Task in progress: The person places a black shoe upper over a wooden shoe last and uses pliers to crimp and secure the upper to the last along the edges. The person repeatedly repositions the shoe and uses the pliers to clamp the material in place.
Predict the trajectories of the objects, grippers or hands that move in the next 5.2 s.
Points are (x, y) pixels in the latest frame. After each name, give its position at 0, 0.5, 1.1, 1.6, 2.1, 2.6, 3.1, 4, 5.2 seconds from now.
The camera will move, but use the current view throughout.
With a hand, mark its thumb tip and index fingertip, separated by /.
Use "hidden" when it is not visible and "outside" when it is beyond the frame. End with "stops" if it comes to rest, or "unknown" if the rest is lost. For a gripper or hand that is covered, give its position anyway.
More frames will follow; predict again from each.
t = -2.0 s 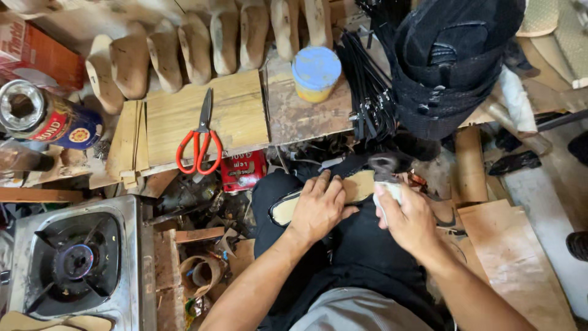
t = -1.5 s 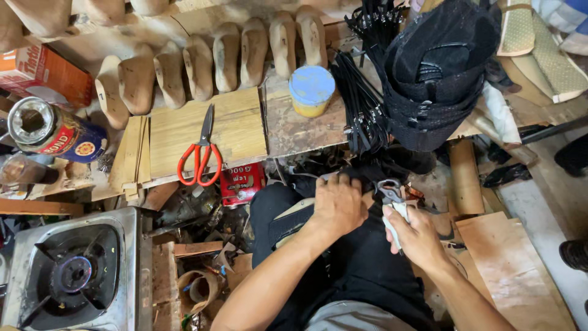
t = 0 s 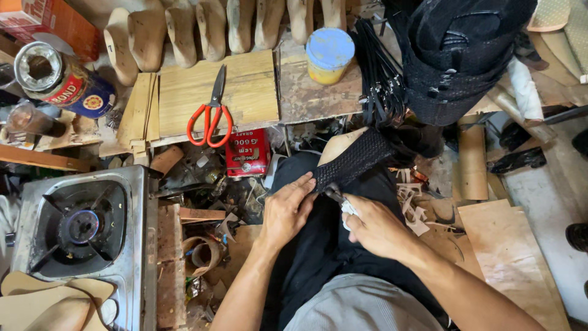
wooden shoe last with black upper and tan insole: (350, 160) (339, 163) (341, 160) (337, 160) (338, 161) (332, 164) (336, 211) (352, 212) (357, 217)
pliers with white-wrapped handles: (345, 205) (328, 194) (327, 192) (334, 187) (337, 189) (345, 225) (373, 205) (373, 194) (377, 190)
left hand: (313, 198)/(312, 182) (306, 185)/(301, 172) (313, 172)/(310, 159) (307, 180)/(308, 157) (302, 192)/(307, 159) (305, 184)/(296, 147) (335, 185)/(326, 167) (359, 194)/(346, 161) (360, 195)/(350, 165)
right hand: (349, 217)/(342, 207) (324, 196)/(329, 188) (333, 204)/(335, 201) (331, 194)/(337, 194) (334, 195)/(342, 199) (347, 235)/(342, 234) (376, 222)/(373, 221) (390, 206)/(373, 175) (403, 206)/(376, 171)

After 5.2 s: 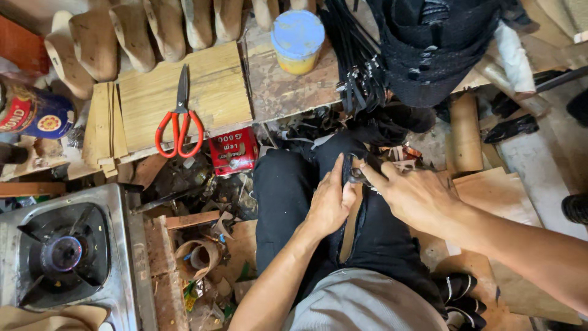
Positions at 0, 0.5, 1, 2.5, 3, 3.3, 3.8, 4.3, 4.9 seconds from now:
pliers with white-wrapped handles: (367, 180) (376, 183) (360, 181) (368, 184) (365, 190) (372, 184) (362, 189) (369, 185) (360, 191)
left hand: (351, 187)/(338, 155) (349, 181)/(340, 153) (340, 170)/(341, 150) (348, 167)/(347, 151) (346, 168)/(347, 150) (353, 170)/(350, 150) (346, 165)/(348, 154) (347, 167)/(346, 151) (346, 158)/(347, 158)
right hand: (395, 194)/(365, 160) (383, 196)/(367, 166) (373, 196)/(362, 165) (369, 200)/(370, 166) (370, 203)/(369, 170) (380, 205)/(377, 167) (366, 206)/(369, 170) (372, 199)/(372, 168) (365, 204)/(366, 171)

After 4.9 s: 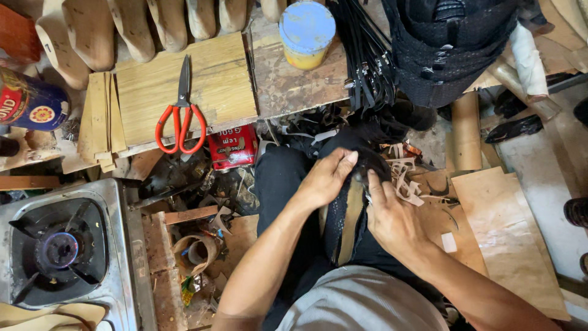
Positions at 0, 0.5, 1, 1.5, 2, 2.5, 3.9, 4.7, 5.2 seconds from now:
wooden shoe last with black upper and tan insole: (346, 211) (331, 211) (326, 214) (330, 212) (332, 212) (331, 213) (331, 215) (329, 213) (323, 213)
pliers with white-wrapped handles: (367, 190) (375, 225) (378, 242) (378, 242) (378, 242) (378, 242) (378, 242) (378, 242) (368, 235)
hammer with white-wrapped handle: (529, 65) (529, 65) (529, 65) (537, 33) (467, 109) (395, 188) (357, 193) (286, 94) (289, 89)
left hand: (354, 156)/(354, 156) (323, 160)/(326, 156) (312, 161)/(317, 156) (320, 159)/(326, 156) (324, 161)/(331, 154) (321, 162)/(331, 150) (298, 148)/(335, 146) (333, 170)/(326, 158) (324, 178)/(322, 160)
right hand: (372, 203)/(374, 170) (382, 237)/(373, 202) (487, 90)/(480, 85) (496, 41)/(524, 21) (502, 79)/(538, 56) (380, 203)/(384, 180) (356, 204)/(361, 193) (302, 111)/(288, 87) (367, 233)/(367, 215)

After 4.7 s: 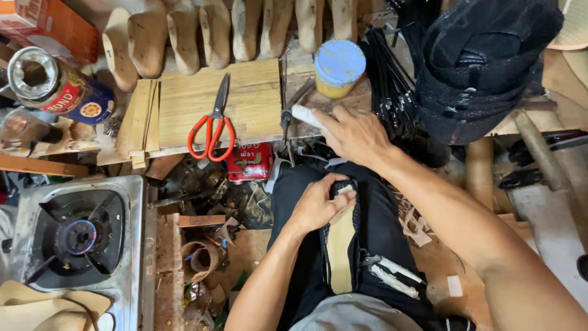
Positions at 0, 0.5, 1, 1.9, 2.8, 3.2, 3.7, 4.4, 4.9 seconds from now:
wooden shoe last with black upper and tan insole: (341, 237) (336, 236) (326, 188) (348, 194) (343, 193) (320, 192) (326, 192) (334, 201) (328, 206)
pliers with white-wrapped handles: (389, 272) (378, 264) (416, 232) (399, 196) (386, 199) (355, 189) (344, 187) (368, 202) (349, 214)
left hand: (350, 195)/(344, 184) (341, 203)/(341, 185) (334, 176)/(325, 150) (359, 195)/(349, 167) (355, 191)/(343, 162) (330, 187)/(312, 162) (310, 182)/(317, 162) (339, 197)/(329, 174) (323, 192)/(322, 170)
right hand: (327, 137)/(317, 113) (376, 263)/(378, 245) (407, 246)/(395, 218) (402, 213)/(382, 180) (383, 207)/(378, 178) (365, 201)/(347, 174) (361, 198)/(346, 172) (393, 219)/(361, 182) (353, 222)/(344, 186)

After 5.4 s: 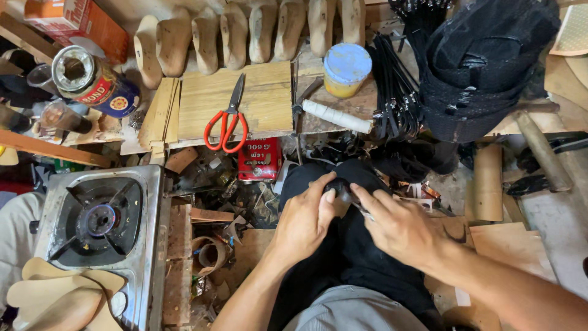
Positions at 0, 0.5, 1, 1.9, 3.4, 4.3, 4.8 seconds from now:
wooden shoe last with black upper and tan insole: (336, 202) (333, 212) (338, 209) (329, 216) (329, 214) (326, 206) (329, 206)
pliers with white-wrapped handles: (359, 206) (358, 222) (370, 212) (358, 235) (352, 232) (352, 215) (344, 228)
left hand: (332, 194)/(332, 170) (328, 204)/(324, 179) (337, 208)/(332, 177) (322, 213)/(320, 186) (320, 213)/(316, 181) (320, 199)/(319, 171) (309, 208)/(312, 183)
right hand: (367, 221)/(354, 183) (356, 234)/(346, 206) (370, 221)/(356, 195) (359, 247)/(344, 238) (359, 241)/(342, 242) (350, 227)/(352, 233) (346, 239)/(349, 246)

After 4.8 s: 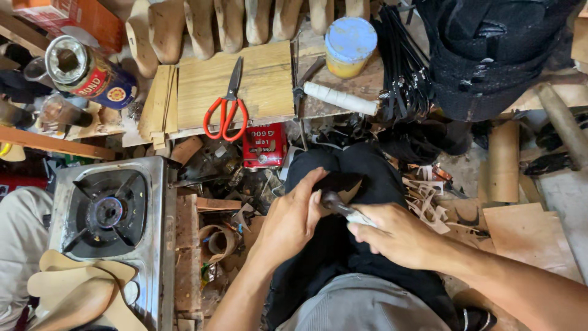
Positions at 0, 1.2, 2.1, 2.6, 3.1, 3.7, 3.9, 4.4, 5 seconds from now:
wooden shoe last with black upper and tan insole: (336, 192) (336, 192) (326, 183) (324, 187) (328, 186) (318, 182) (319, 194) (334, 226) (336, 225)
pliers with white-wrapped handles: (352, 214) (358, 209) (356, 191) (371, 200) (351, 223) (351, 196) (358, 150) (300, 90) hidden
left hand: (316, 195)/(318, 169) (323, 194)/(322, 168) (308, 180)/(308, 158) (301, 178)/(300, 155) (309, 176)/(309, 151) (285, 164)/(292, 150) (286, 173)/(297, 158) (321, 200)/(340, 182) (333, 218)/(337, 206)
right hand: (354, 226)/(357, 233) (358, 225)/(370, 234) (348, 196)/(344, 204) (352, 199)/(343, 202) (351, 229)/(348, 237) (345, 205)/(338, 192) (357, 161)/(358, 151) (311, 100)/(308, 97) (139, 96)/(148, 92)

